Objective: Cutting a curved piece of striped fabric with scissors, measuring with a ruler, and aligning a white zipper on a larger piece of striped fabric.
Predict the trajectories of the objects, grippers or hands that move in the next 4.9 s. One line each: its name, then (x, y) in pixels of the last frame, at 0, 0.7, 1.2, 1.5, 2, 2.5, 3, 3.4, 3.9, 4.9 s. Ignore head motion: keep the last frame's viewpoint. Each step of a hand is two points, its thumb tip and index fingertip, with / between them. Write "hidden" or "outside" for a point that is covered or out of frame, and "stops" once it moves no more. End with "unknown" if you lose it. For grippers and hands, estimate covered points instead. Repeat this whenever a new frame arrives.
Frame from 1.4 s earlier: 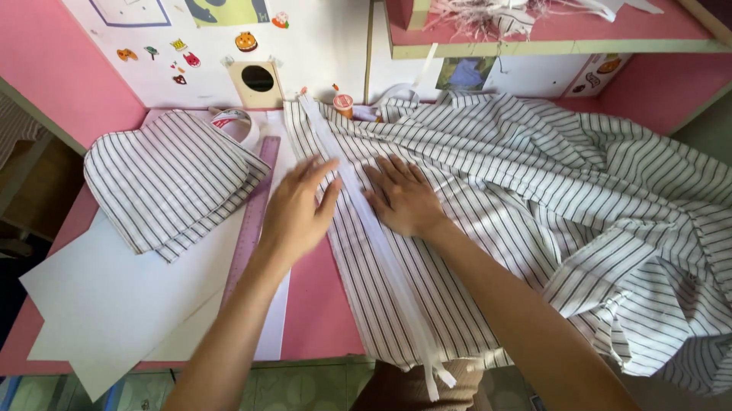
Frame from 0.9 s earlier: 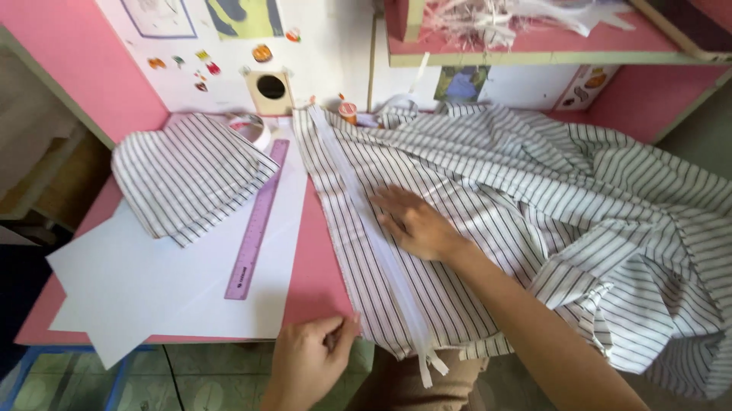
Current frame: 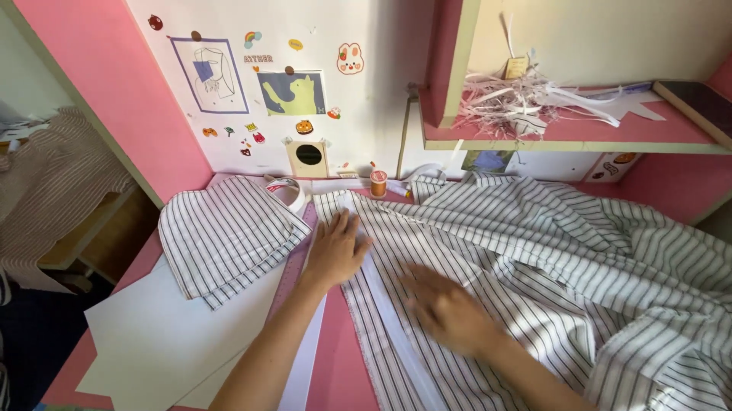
white zipper: (383, 306) (372, 277) (384, 307) (384, 307) (390, 317) (376, 295) (323, 263) (300, 264) (293, 258) (293, 258)
large striped fabric: (538, 291) (494, 257) (532, 291) (556, 302) (585, 314) (542, 279) (539, 280) (558, 288) (538, 284) (603, 329)
left hand: (372, 238)/(357, 214) (364, 230)/(354, 210) (321, 218)/(315, 216) (334, 278)/(333, 259) (383, 254)/(368, 231) (363, 248)/(351, 221) (298, 199)/(291, 149) (320, 211)/(328, 171) (366, 243)/(362, 243) (432, 310)/(447, 305)
right hand: (409, 297)/(395, 274) (365, 206)/(353, 196) (421, 290)/(408, 267) (419, 309)/(412, 279) (423, 310)/(425, 275) (387, 244)/(388, 222) (397, 263)/(401, 230) (428, 279)/(432, 236) (510, 207)/(512, 206) (493, 229)/(510, 236)

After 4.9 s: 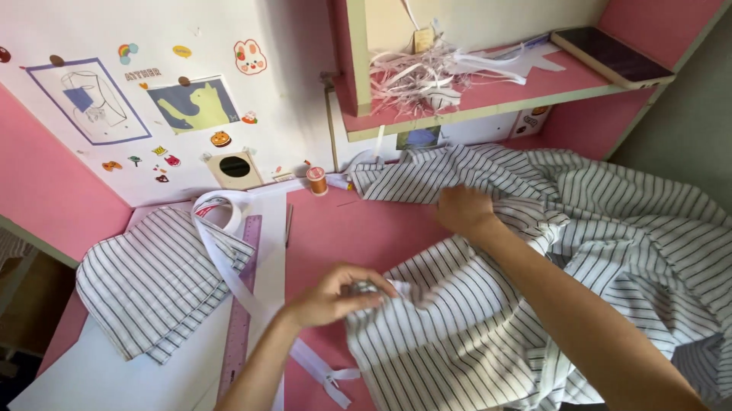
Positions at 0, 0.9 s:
large striped fabric: (543, 280) (563, 263)
orange pencil: (289, 225) (361, 207)
left hand: (384, 306)/(398, 296) (325, 219)/(329, 208)
right hand: (435, 205)/(451, 207) (576, 207)/(564, 219)

